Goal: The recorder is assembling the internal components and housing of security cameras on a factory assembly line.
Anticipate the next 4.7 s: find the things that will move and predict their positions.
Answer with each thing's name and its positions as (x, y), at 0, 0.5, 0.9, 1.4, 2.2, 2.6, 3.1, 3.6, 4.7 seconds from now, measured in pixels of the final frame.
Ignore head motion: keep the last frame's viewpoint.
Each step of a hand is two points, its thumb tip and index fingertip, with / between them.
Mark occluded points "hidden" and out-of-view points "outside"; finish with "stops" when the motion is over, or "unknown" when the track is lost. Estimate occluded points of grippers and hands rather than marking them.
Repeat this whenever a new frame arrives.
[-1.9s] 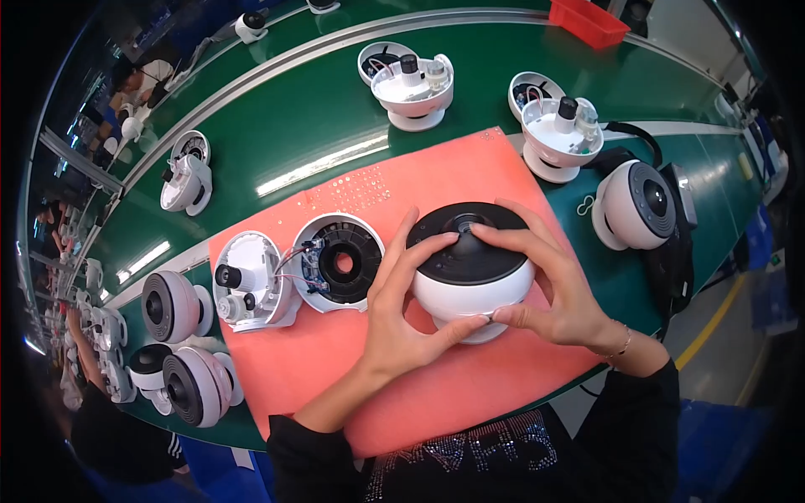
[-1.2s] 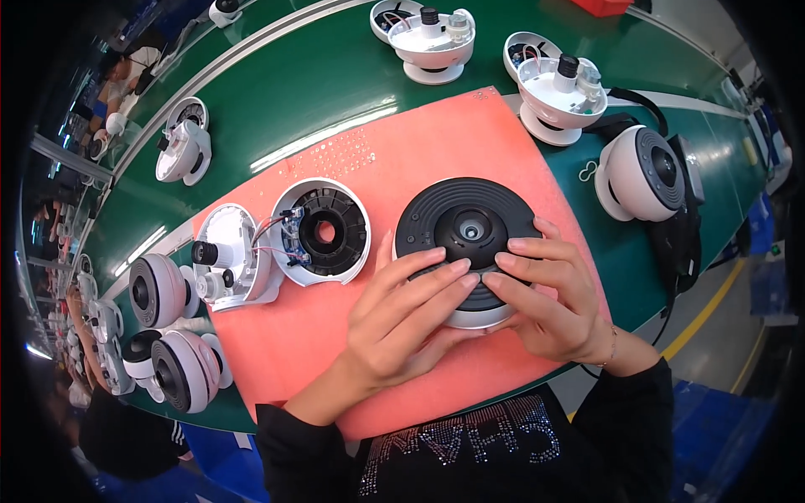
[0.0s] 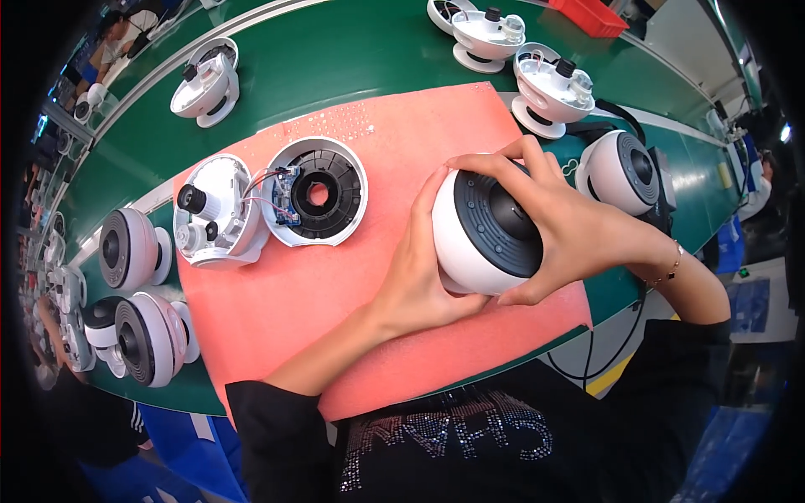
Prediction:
closed white camera with black face: (493, 229) (501, 233) (494, 235) (487, 239) (495, 241) (483, 210) (485, 130) (654, 115) (685, 213)
open white camera with wired cover: (553, 92) (553, 92) (553, 92) (553, 92) (553, 92) (553, 92) (553, 92) (553, 92) (511, 88)
open white camera with wired cover: (488, 38) (488, 38) (488, 38) (488, 38) (488, 38) (488, 38) (488, 38) (488, 38) (609, 60)
left hand: (488, 291)/(444, 166) (485, 298)/(443, 180) (486, 299)/(441, 186) (493, 298)/(438, 185) (480, 246)/(449, 224) (456, 211)/(450, 198) (437, 67)/(453, 122) (581, 181)/(527, 88) (482, 67)/(470, 76)
right hand: (516, 285)/(466, 168) (534, 289)/(492, 155) (510, 300)/(478, 173) (511, 303)/(458, 193) (533, 213)/(508, 200) (535, 207)/(503, 188) (601, 111)/(531, 113) (710, 146)/(669, 117) (620, 85)/(623, 64)

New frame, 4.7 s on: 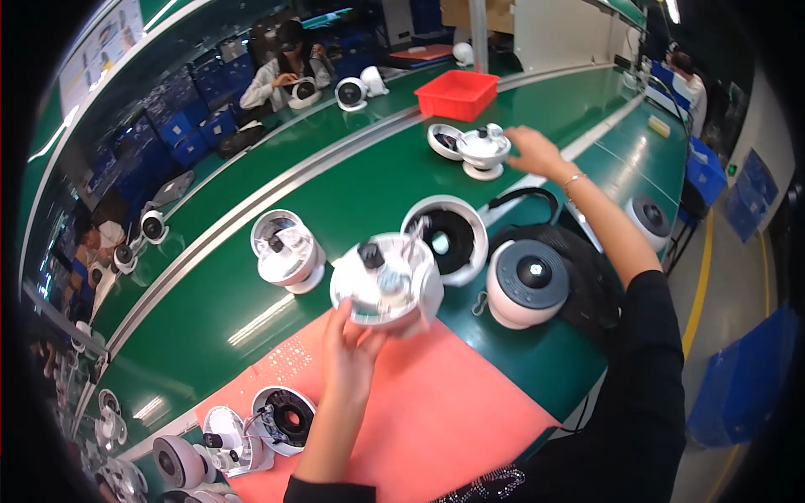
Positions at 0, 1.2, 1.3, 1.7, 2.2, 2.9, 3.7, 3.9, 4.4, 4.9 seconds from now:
open white camera with wired cover: (387, 283) hidden hidden outside outside stops
open white camera with wired cover: (483, 150) (332, 251) (314, 264) (374, 420) (358, 333) (353, 340) stops
open white camera with wired cover: (289, 257) (289, 257) (289, 257) (289, 257) (289, 257) (383, 198) (331, 490) outside outside outside

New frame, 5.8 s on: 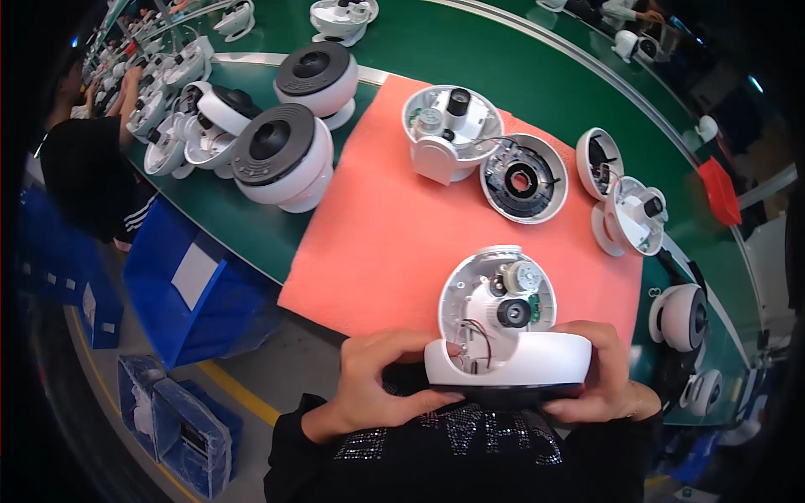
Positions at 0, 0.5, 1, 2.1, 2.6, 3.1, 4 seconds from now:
open white camera with wired cover: (497, 306) (510, 305) (512, 302) (493, 302) (498, 294) (514, 297) (500, 296)
left hand: (455, 391)/(450, 343) (462, 398)/(467, 358) (464, 396)/(465, 360) (478, 397)/(474, 363) (471, 389)/(455, 334) (465, 353)/(451, 312) (493, 405)/(472, 341)
right hand: (537, 408)/(564, 315) (552, 406)/(566, 346) (541, 421)/(553, 356) (525, 427)/(571, 366) (556, 393)/(566, 303) (542, 374)/(551, 272) (519, 413)/(599, 299)

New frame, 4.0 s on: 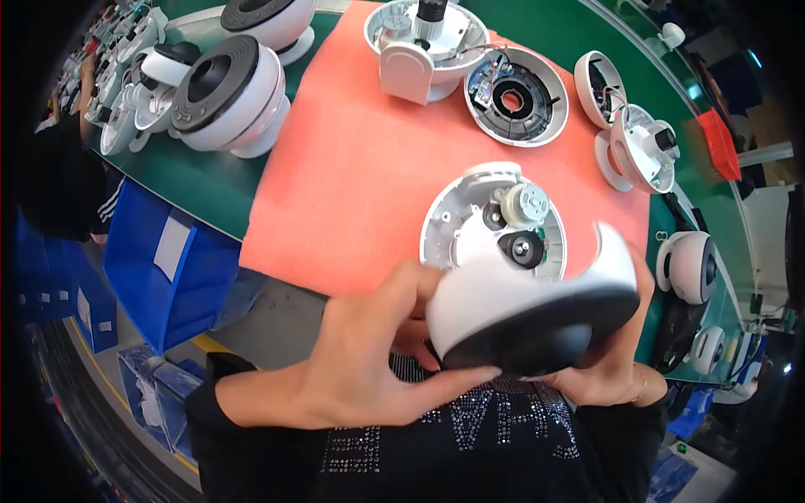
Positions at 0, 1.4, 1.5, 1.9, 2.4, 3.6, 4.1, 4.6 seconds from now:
open white camera with wired cover: (493, 233) (492, 248) (490, 248) (485, 261) (485, 247) (227, 18) (220, 7) (220, 7)
open white camera with wired cover: (425, 45) (425, 45) (425, 45) (425, 45) (425, 45) (425, 45) (425, 45) (391, 47)
open white camera with wired cover: outside outside outside outside outside outside outside (609, 57)
left hand: (489, 373)/(460, 293) (465, 340)/(449, 261) (467, 338)/(447, 260) (451, 362)/(448, 287) (372, 267)/(390, 207) (246, 246)/(259, 239) (323, 195)/(316, 134) (370, 79)/(345, 55)
right hand: (521, 377)/(614, 240) (558, 337)/(567, 297) (557, 332)/(566, 292) (542, 344)/(560, 291) (541, 271)/(529, 209) (251, 8)/(254, 21) outside (622, 84)/(613, 90)

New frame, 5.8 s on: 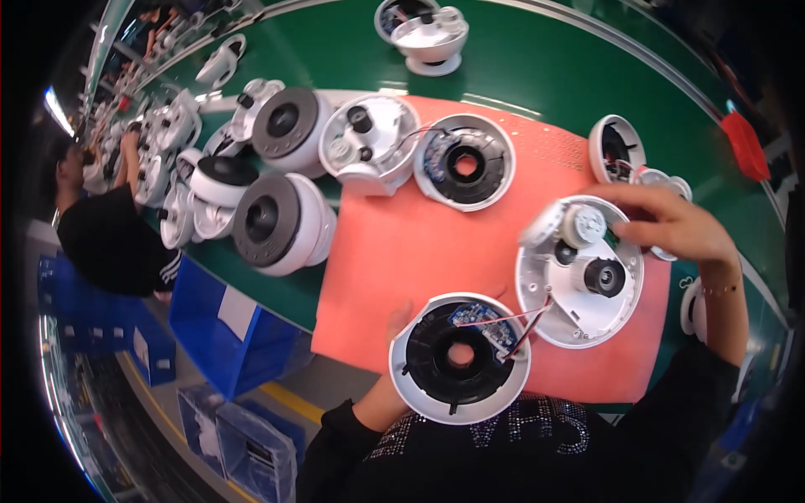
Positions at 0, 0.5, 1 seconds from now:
open white camera with wired cover: (579, 270) (576, 284) (570, 287)
left hand: (391, 296)/(472, 300) (416, 361)/(489, 319) (529, 313)/(521, 252)
right hand: (621, 235)/(587, 202) (523, 455)/(527, 367) (647, 354)/(644, 294)

